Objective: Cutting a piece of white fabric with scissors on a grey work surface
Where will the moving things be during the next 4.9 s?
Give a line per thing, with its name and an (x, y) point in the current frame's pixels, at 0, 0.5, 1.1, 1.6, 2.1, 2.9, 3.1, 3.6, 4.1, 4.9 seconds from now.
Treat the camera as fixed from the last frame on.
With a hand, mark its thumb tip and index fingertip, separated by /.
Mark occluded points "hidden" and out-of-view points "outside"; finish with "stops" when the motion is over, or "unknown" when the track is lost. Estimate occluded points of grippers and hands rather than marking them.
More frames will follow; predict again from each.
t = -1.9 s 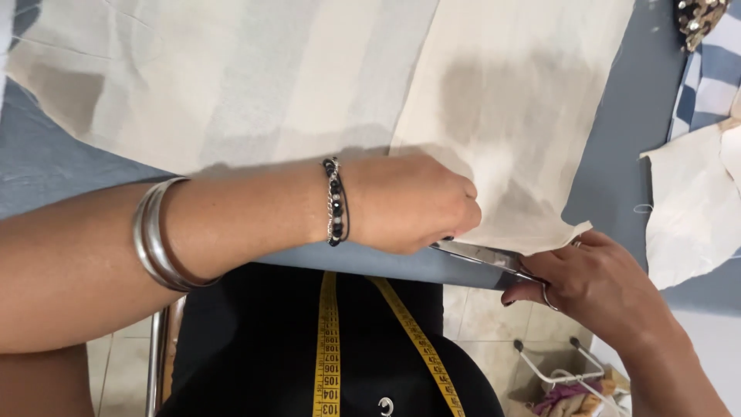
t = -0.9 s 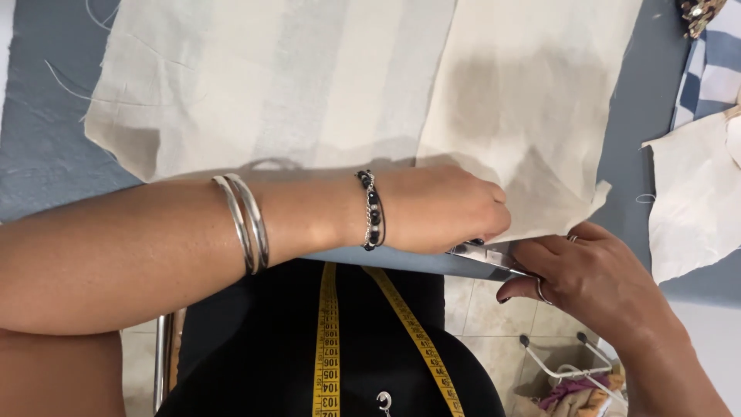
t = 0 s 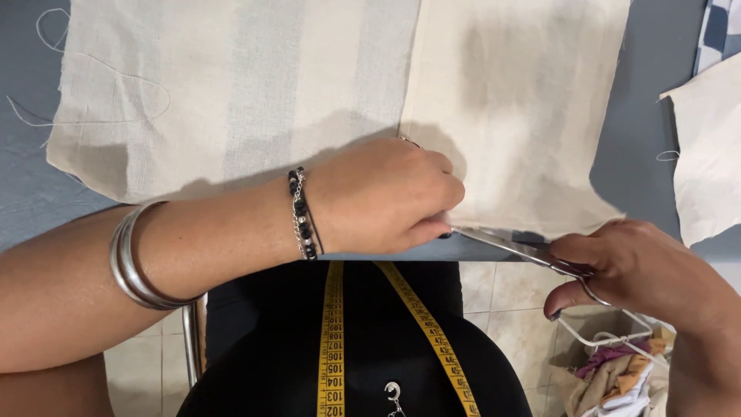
metal scissors: (535, 253) (542, 251) (535, 252) (529, 246) (513, 237) (507, 236) (504, 234) (500, 233) (505, 230) (510, 245)
large off-white fabric piece: (345, 95) (343, 95) (340, 95) (338, 92) (338, 92) (344, 90) (346, 89) (372, 76) (434, 71) (435, 100)
left hand: (446, 228)/(419, 220) (433, 235)/(416, 220) (416, 199)/(410, 219) (403, 193)/(408, 217) (412, 195)/(414, 214) (418, 200)/(421, 220) (417, 196)/(422, 217) (444, 206)/(443, 216) (505, 201)/(496, 214) (429, 222)/(417, 212)
right hand: (549, 316)/(568, 276) (556, 312)/(591, 279) (545, 304)/(566, 269) (541, 292)/(558, 264) (524, 254)/(549, 240) (510, 272)/(533, 244) (506, 257)/(536, 242) (509, 258)/(528, 240) (511, 260)/(540, 239) (524, 294)/(543, 261)

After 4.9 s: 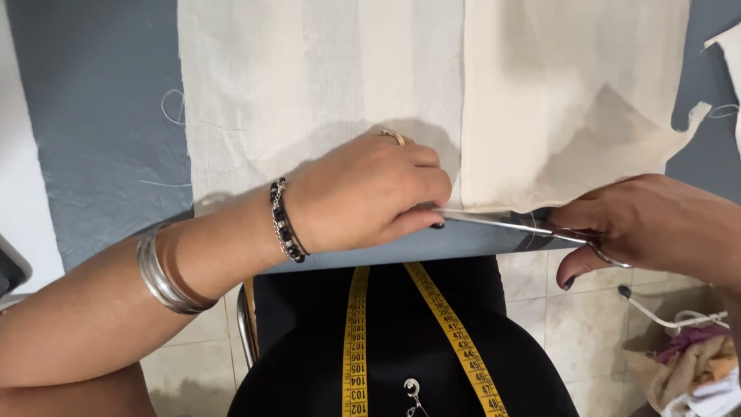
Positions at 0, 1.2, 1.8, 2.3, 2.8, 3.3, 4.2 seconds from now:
metal scissors: (544, 229) (543, 217) (543, 213) (537, 214) (557, 225) (547, 221) (532, 217)
large off-white fabric piece: (431, 95) (424, 102) (418, 97) (414, 97) stops
left hand: (439, 219)/(427, 210) (420, 191)/(426, 202) (419, 186)/(429, 203) (409, 186)/(421, 204) (416, 233)/(405, 206) (413, 223)/(408, 208) (404, 195)/(389, 211)
right hand: (564, 282)/(584, 244) (551, 239)/(584, 211) (545, 235)/(590, 213) (540, 234)/(584, 214) (567, 276)/(588, 236) (567, 277)/(572, 231) (540, 250)/(566, 216)

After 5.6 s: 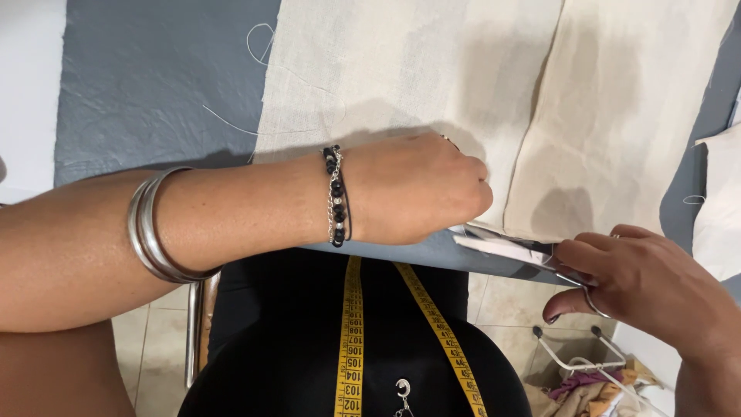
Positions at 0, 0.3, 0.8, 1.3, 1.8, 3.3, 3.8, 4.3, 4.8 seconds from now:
metal scissors: (540, 256) (533, 253) (531, 243) (554, 236) (545, 243) (555, 230) (558, 231) (550, 238) (550, 241)
large off-white fabric piece: (486, 107) (486, 108) (496, 105) (521, 86) (522, 87) (508, 88) stops
left hand: (427, 186)/(430, 213) (429, 188)/(432, 209) (445, 190)/(445, 206) (478, 181)/(492, 199) (477, 212)/(461, 203) (449, 179)/(462, 193) (445, 182)/(456, 198) (456, 187)/(450, 205) (448, 190)/(442, 210)
right hand: (550, 317)/(564, 277) (539, 305)/(560, 272) (532, 272)/(566, 254) (557, 268)/(597, 255) (548, 291)/(576, 265) (563, 269)/(587, 246) (562, 272)/(589, 247) (551, 280)/(574, 253) (550, 278)/(586, 256)

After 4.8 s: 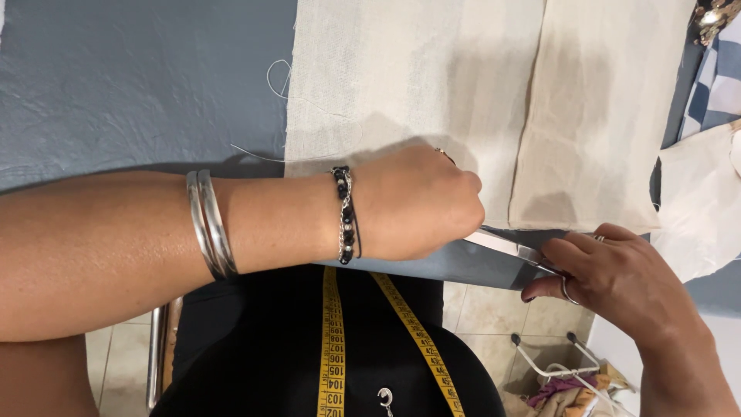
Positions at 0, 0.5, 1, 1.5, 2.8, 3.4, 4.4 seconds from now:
metal scissors: (526, 253) (527, 248) (532, 240) (526, 244) (523, 242) (519, 241) (514, 240)
left hand: (427, 203)/(421, 223) (432, 197)/(421, 209) (435, 196)/(431, 210) (442, 196)/(441, 209) (438, 196)/(456, 213) (446, 197)/(459, 213) (444, 197)/(458, 215)
right hand: (526, 288)/(560, 267) (529, 283)/(555, 265) (535, 259)/(565, 252) (532, 266)/(564, 256) (531, 282)/(553, 259) (523, 280)/(551, 258) (516, 274)/(544, 255)

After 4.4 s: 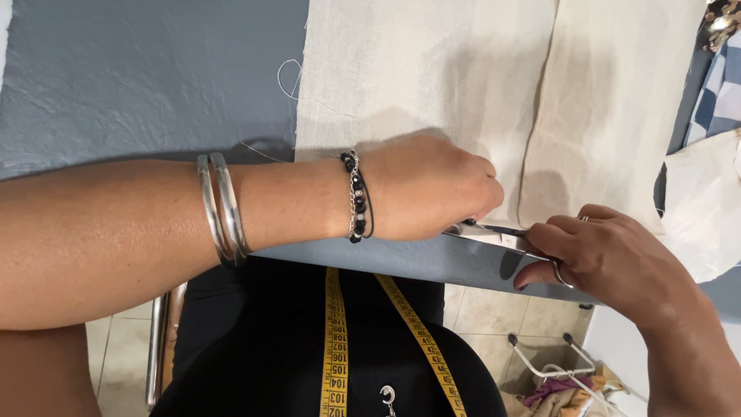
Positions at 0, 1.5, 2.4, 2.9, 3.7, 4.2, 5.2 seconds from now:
metal scissors: (516, 242) (504, 245) (515, 250) (509, 245) (503, 247) (503, 247) (503, 262)
large off-white fabric piece: (493, 107) (511, 112) (490, 120) (490, 121) (490, 123) (491, 123) (502, 133)
left hand: (448, 197)/(461, 216) (417, 203)/(405, 210) (395, 190)/(405, 210) (404, 192)/(415, 210) (404, 186)/(417, 208) (407, 189)/(420, 208) (417, 256)/(395, 249)
right hand: (518, 275)/(547, 257) (516, 292)/(534, 263) (528, 296)/(542, 262) (509, 270)/(545, 255) (509, 289)/(520, 257) (512, 297)/(525, 260) (511, 314)/(532, 287)

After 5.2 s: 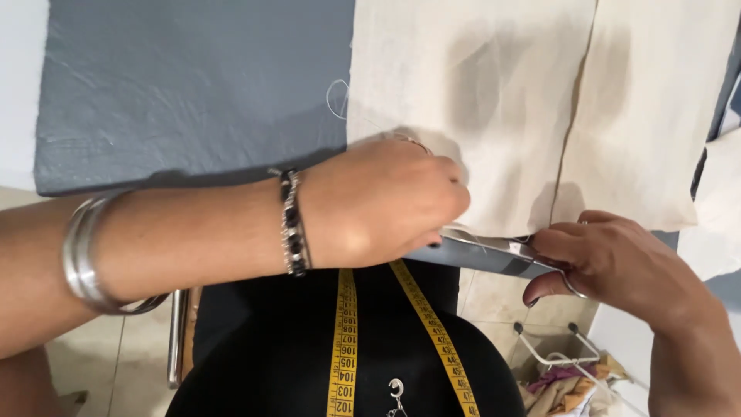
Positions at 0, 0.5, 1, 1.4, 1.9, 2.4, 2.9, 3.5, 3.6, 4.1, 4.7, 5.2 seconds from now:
metal scissors: (521, 248) (524, 244) (514, 246) (516, 242) (524, 245) (514, 245) (507, 245) (495, 242) (496, 240) (492, 243) (499, 239) (504, 239)
large off-white fabric piece: (533, 114) (537, 126) (545, 138) (548, 140) (547, 142) (548, 144) (548, 148) (552, 147) (552, 145) (542, 134) (542, 128) (537, 122)
left hand: (439, 240)/(417, 233) (412, 199)/(423, 221) (403, 201)/(422, 221) (421, 201)/(437, 213) (431, 208)/(445, 217) (432, 203)/(447, 217) (424, 193)/(445, 216) (436, 197)/(448, 219) (436, 200)/(447, 216) (405, 217)/(402, 224) (403, 211)/(392, 226) (382, 199)/(394, 214)
right hand: (529, 301)/(551, 273) (530, 277)/(552, 249) (527, 285)/(540, 254) (526, 260)/(551, 242) (537, 294)/(554, 250) (524, 286)/(542, 248) (515, 268)/(547, 243) (503, 277)/(529, 241) (501, 268)/(529, 239) (512, 294)/(531, 258) (507, 269)/(533, 241) (511, 272)/(534, 241)

